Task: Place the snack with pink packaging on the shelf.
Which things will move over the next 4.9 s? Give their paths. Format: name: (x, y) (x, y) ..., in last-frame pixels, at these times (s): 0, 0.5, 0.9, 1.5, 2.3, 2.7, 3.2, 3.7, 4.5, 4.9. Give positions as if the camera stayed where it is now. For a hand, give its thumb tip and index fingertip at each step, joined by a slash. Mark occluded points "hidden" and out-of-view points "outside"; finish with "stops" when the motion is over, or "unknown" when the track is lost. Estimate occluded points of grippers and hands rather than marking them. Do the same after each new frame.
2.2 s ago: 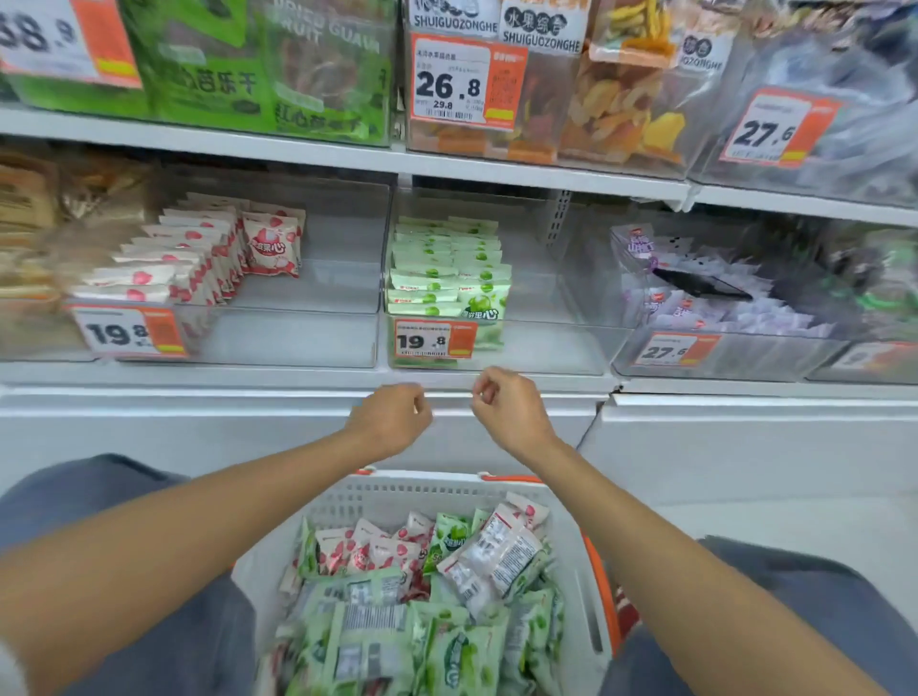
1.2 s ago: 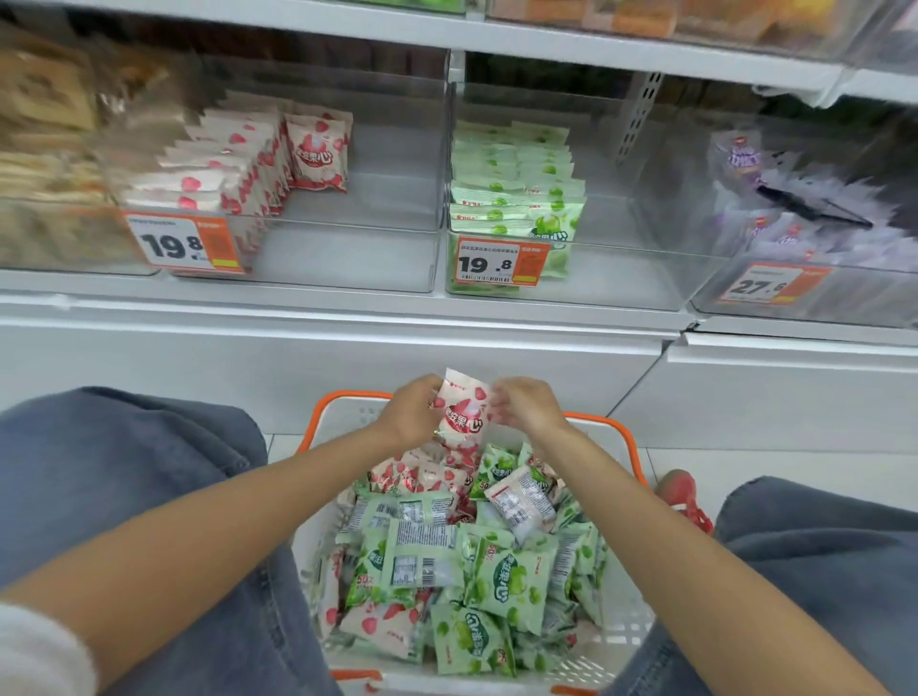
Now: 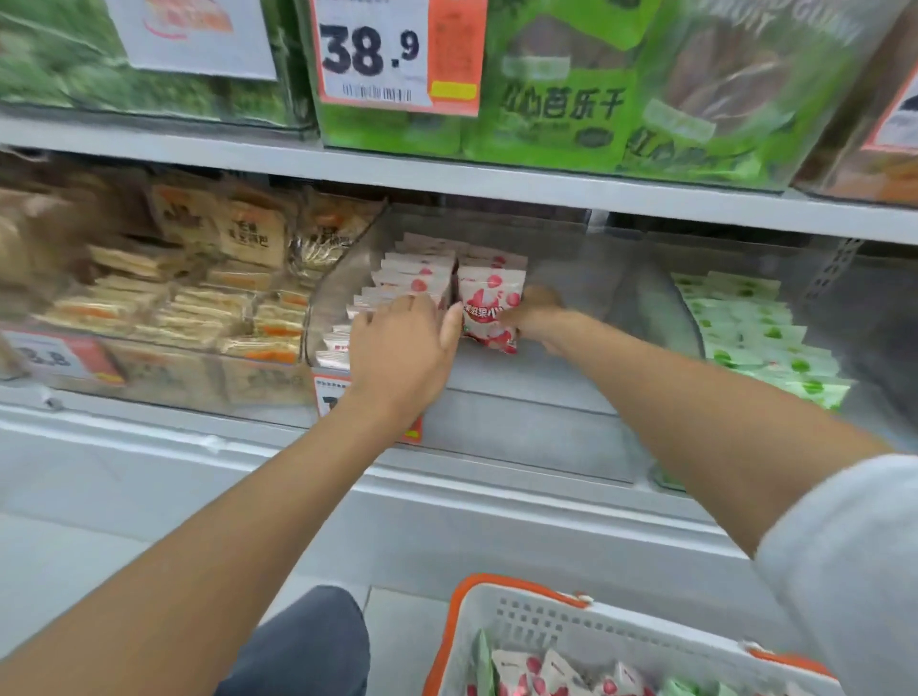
pink snack packet: outside outside outside outside outside outside (646, 691) (654, 623) (487, 299) (482, 316)
left hand: (453, 307)/(426, 323) (450, 317)/(429, 335) (449, 317)/(429, 331) (561, 592)/(562, 615) outside outside (613, 695)/(605, 674) (605, 527)/(599, 535) (451, 315)/(431, 312) (440, 324)/(433, 322)
right hand: (490, 324)/(500, 312) (466, 319)/(494, 298) (474, 328)/(501, 303) (649, 624)/(642, 614) outside outside outside/(665, 669) (618, 576)/(628, 544) (487, 310)/(513, 260) (490, 307)/(532, 286)

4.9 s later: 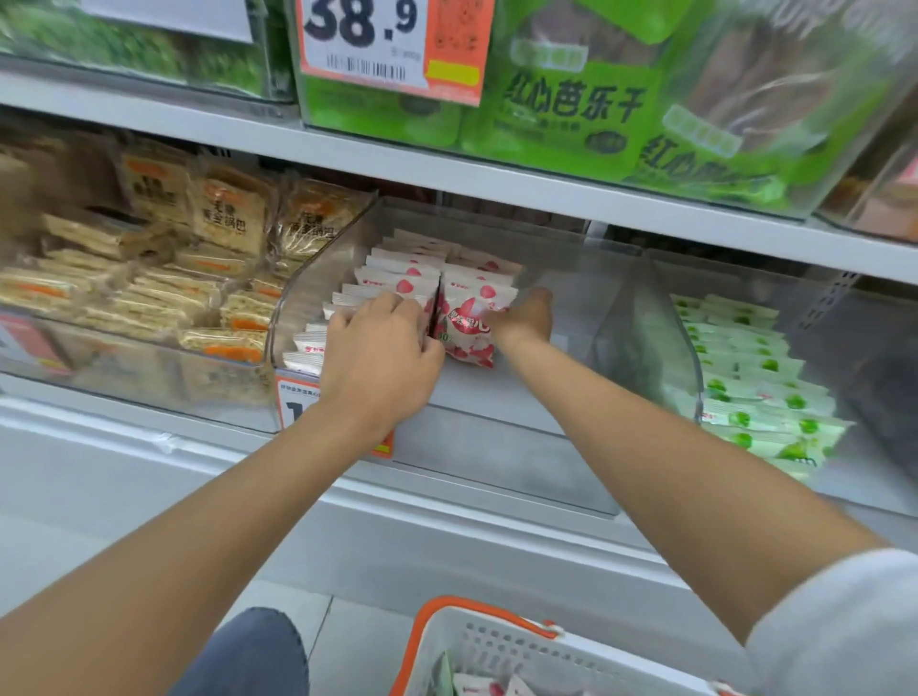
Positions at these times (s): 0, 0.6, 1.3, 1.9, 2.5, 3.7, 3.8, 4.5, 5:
pink snack packet: hidden hidden outside outside (644, 655) (475, 314) (470, 309) (463, 320) (464, 325)
left hand: (425, 329)/(419, 326) (424, 331)/(422, 328) (545, 570)/(536, 468) outside (621, 586)/(585, 614) (404, 330)/(389, 321) (404, 330)/(390, 322) (404, 330)/(396, 332) (427, 333)/(421, 335)
right hand: (481, 312)/(526, 294) (437, 333)/(476, 315) outside/(624, 693) outside (645, 624)/(647, 616) (459, 341)/(492, 319) (458, 336)/(485, 315) (439, 349)/(467, 332) (517, 348)/(529, 332)

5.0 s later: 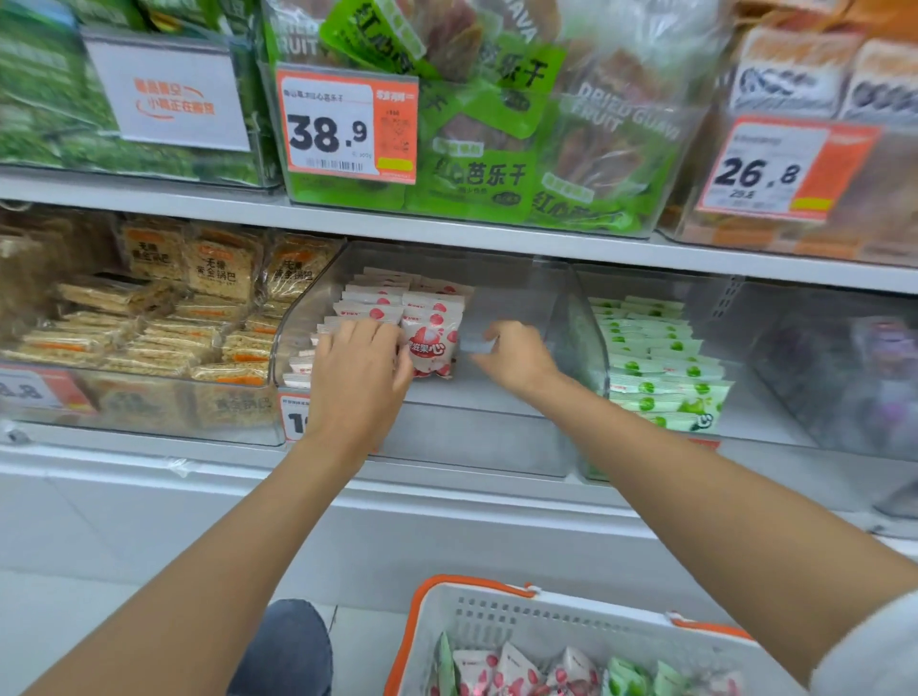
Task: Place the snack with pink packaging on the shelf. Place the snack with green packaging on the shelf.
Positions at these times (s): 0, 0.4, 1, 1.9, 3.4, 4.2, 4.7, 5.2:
green snack packet: outside outside outside (698, 552) (733, 427) (733, 427) (733, 427) hidden
green snack packet: (625, 679) (625, 679) (625, 679) (625, 679) (625, 679) outside (699, 587) (753, 405)
left hand: (400, 349)/(395, 351) (496, 602)/(487, 619) outside (693, 494)/(657, 558) (684, 506)/(679, 518) outside (736, 616)/(717, 584) (701, 389)/(684, 375)
right hand: (477, 355)/(486, 342) (613, 605)/(601, 606) outside (720, 582)/(698, 569) (750, 524)/(741, 523) outside (730, 574)/(722, 566) (790, 394)/(780, 379)

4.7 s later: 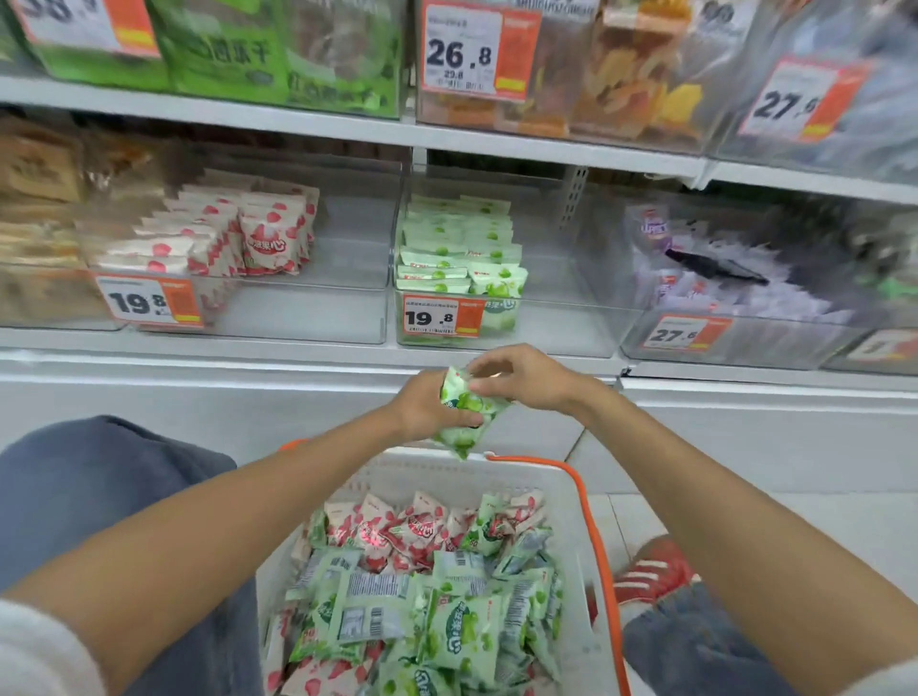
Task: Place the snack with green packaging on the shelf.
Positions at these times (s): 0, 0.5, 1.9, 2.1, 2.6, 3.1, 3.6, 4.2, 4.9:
green snack packet: (468, 410) (520, 273) (499, 305) (499, 305) (499, 305) hidden hidden hidden hidden
green snack packet: (486, 524) (486, 524) (474, 527) (432, 504) (469, 352) (519, 276) (498, 298) (504, 307) (498, 309)
left hand: (480, 422)/(474, 404) (462, 257)/(459, 249) (373, 502)/(380, 511) (386, 514)/(394, 495) (449, 406)/(448, 375) (481, 281)/(484, 278) (480, 269)/(485, 276) (492, 288)/(479, 299) (482, 272)/(479, 251)
right hand: (470, 390)/(468, 386) (532, 259)/(531, 249) (484, 508)/(480, 513) (445, 492)/(458, 491) (480, 361)/(482, 354) (536, 281)/(554, 272) (501, 295)/(511, 299) (509, 293)/(509, 302) (511, 247)/(508, 296)

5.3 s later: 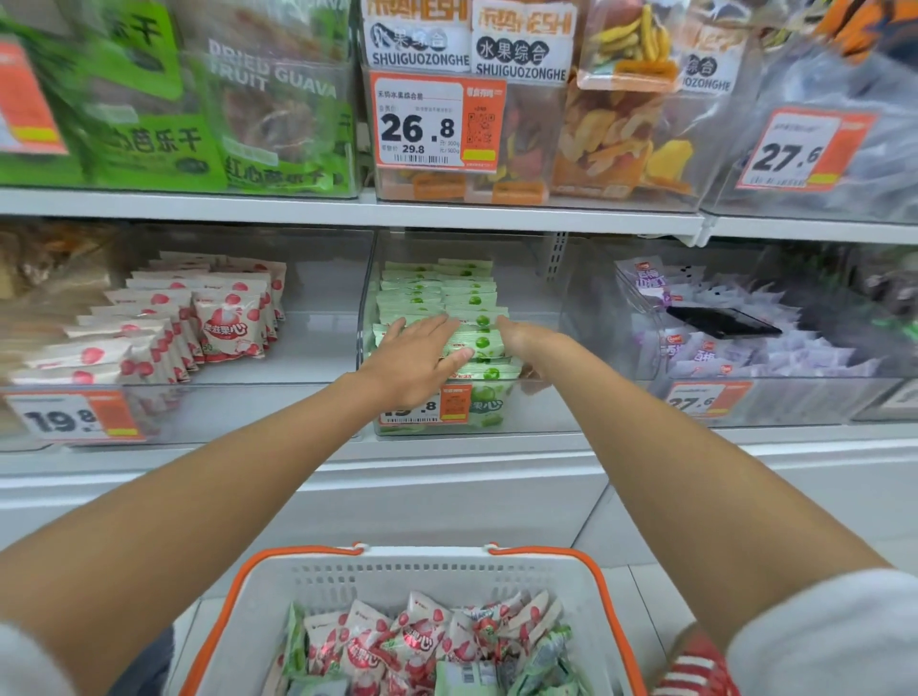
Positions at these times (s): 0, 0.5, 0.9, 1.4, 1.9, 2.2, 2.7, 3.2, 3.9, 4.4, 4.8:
green snack packet: (545, 660) (545, 660) (530, 676) (447, 568) (457, 493) (507, 363) (523, 294) (515, 290) stops
left hand: (467, 350)/(458, 322) (396, 588)/(381, 610) (358, 655)/(353, 676) (443, 590)/(425, 550) (459, 482)/(467, 469) (492, 320)/(473, 357) (484, 303)/(467, 286) (478, 301)/(466, 285) (441, 314)/(439, 342) (446, 319)/(448, 328) (425, 529)/(422, 550)
right hand: (497, 321)/(506, 355) (486, 579)/(489, 597) (540, 670)/(523, 647) (460, 555)/(459, 567) (482, 512)/(486, 485) (512, 388)/(518, 378) (530, 301)/(539, 301) (514, 302)/(528, 306) (484, 293)/(472, 335) (495, 311)/(497, 336) (480, 502)/(482, 522)

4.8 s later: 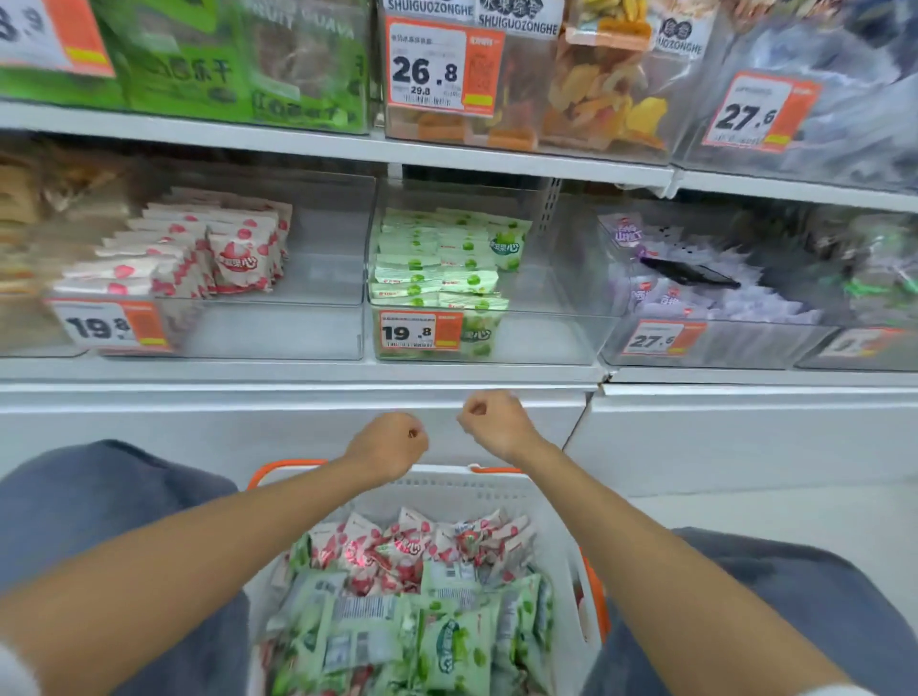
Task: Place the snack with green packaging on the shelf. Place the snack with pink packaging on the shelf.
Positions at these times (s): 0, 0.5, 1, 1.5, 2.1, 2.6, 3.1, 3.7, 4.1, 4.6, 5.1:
pink snack packet: (514, 544) (496, 546) (421, 462) (325, 371) (244, 242) (241, 271) stops
pink snack packet: (409, 541) (409, 541) (409, 541) (409, 541) (409, 541) (409, 541) (409, 541) (409, 541) (402, 553) (351, 482) (273, 312)
left hand: (418, 439)/(414, 457) (390, 525)/(381, 543) (428, 475)/(414, 456) (287, 342)/(292, 373) (159, 218)/(170, 265) (149, 254)/(159, 268) (172, 260)/(176, 263) (290, 491)/(290, 506) (313, 527)/(316, 537) (334, 461)/(328, 478) (243, 266)/(231, 323)
right hand: (466, 420)/(467, 435) (507, 542)/(501, 541) (419, 430)/(425, 441) (332, 326)/(329, 333) (263, 250)/(273, 251) (232, 284)/(277, 260) (263, 269)/(276, 249) (426, 529)/(423, 524) (414, 541)/(417, 537) (361, 470)/(362, 476) (279, 316)/(286, 313)

